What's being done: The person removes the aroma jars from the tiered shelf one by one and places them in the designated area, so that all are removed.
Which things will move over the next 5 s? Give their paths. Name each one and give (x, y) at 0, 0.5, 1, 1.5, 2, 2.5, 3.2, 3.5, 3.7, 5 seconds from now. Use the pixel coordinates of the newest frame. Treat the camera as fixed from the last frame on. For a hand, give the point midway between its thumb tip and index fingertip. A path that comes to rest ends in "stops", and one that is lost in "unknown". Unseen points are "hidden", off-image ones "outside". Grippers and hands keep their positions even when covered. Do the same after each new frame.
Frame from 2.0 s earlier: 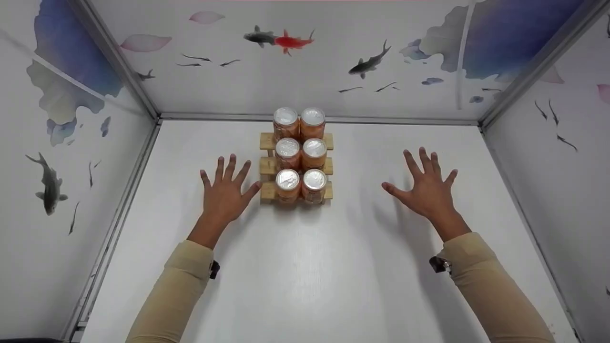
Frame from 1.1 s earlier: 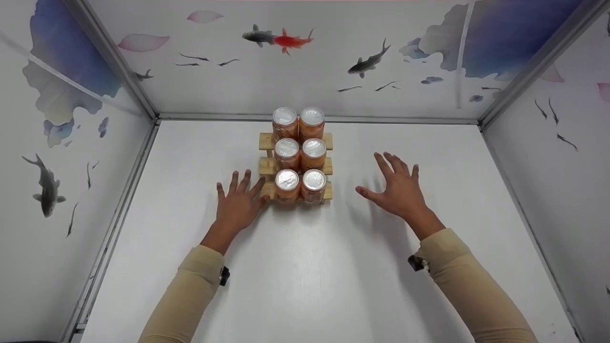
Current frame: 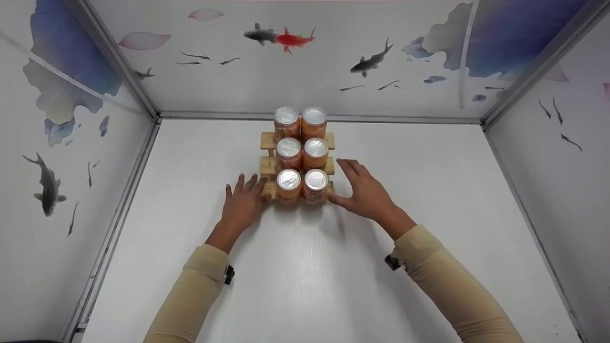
orange jar with silver lid: (315, 186) (315, 186) (316, 185) (316, 185) (316, 185) (319, 184) (338, 183) (351, 178) (356, 174) (358, 174)
right hand: (336, 179) (325, 181) (320, 184) (318, 184) (319, 183) (322, 184) (343, 182) (355, 176) (361, 172) (364, 172)

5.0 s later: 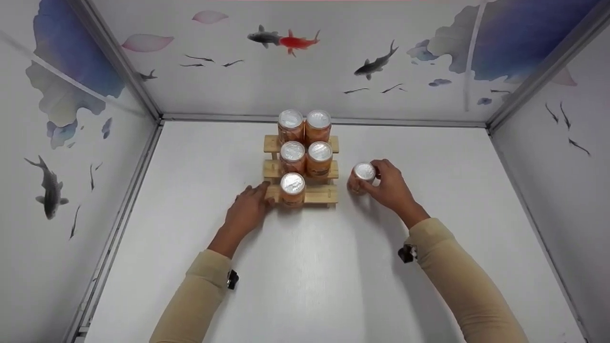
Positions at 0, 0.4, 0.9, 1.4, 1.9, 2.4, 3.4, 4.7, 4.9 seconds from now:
right hand: (368, 175) (368, 175) (368, 175) (367, 175) (364, 169) (350, 168) (323, 184) (297, 188) (296, 188)

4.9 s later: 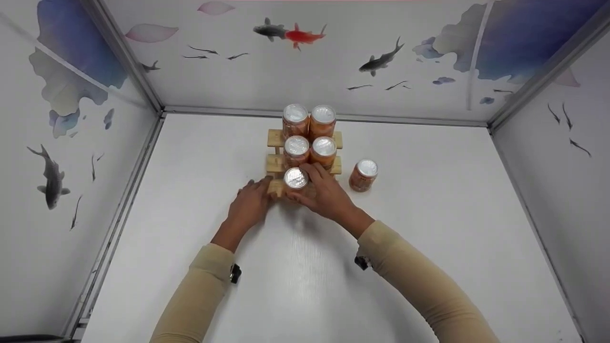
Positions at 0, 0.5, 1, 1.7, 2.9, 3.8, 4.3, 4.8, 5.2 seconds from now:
orange jar with silver lid: (295, 184) (296, 183) (296, 184) (298, 186) (327, 186) (346, 187) (355, 190) (364, 193) (373, 193)
right hand: (300, 183) (298, 183) (298, 182) (300, 184) (329, 185) (349, 184) (358, 187) (367, 191) (377, 191)

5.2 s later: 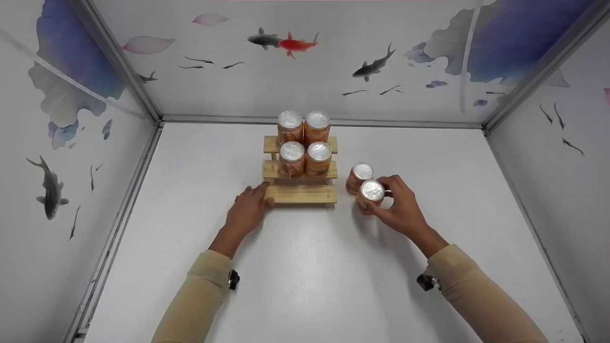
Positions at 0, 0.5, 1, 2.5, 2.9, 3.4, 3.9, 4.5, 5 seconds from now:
orange jar with silver lid: (370, 196) (380, 194) (387, 186) (384, 178) stops
right hand: (373, 194) (384, 190) (392, 183) (389, 174) (388, 174) (389, 174) (389, 174) (390, 171) (379, 163)

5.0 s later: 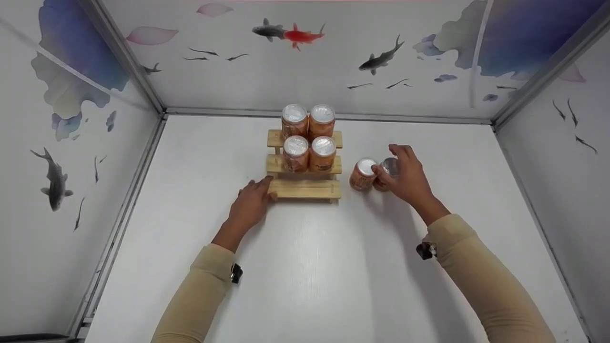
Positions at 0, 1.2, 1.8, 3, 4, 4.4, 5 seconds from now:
orange jar with silver lid: (322, 153) (322, 153) (323, 153) (324, 153) (327, 153) (333, 154) (344, 154)
right hand: (385, 158) (341, 155) (328, 153) (326, 149) (330, 150) (336, 150) (349, 148)

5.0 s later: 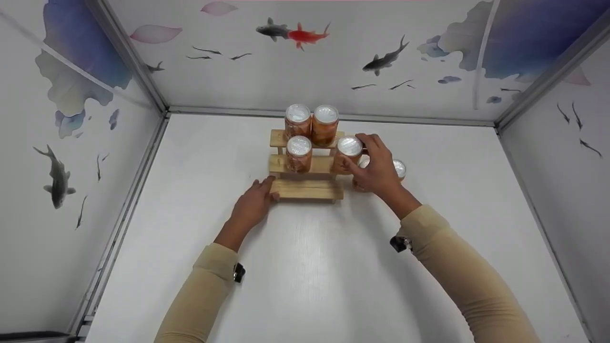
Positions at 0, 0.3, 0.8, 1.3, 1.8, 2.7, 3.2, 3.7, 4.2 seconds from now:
orange jar with silver lid: (347, 154) (355, 153) (371, 152) (389, 152) (407, 150) (425, 152) (425, 159) (422, 166) (417, 173)
right hand: (352, 149) (359, 148) (375, 148) (394, 147) (413, 144) (431, 146) (431, 153) (427, 161) (422, 169)

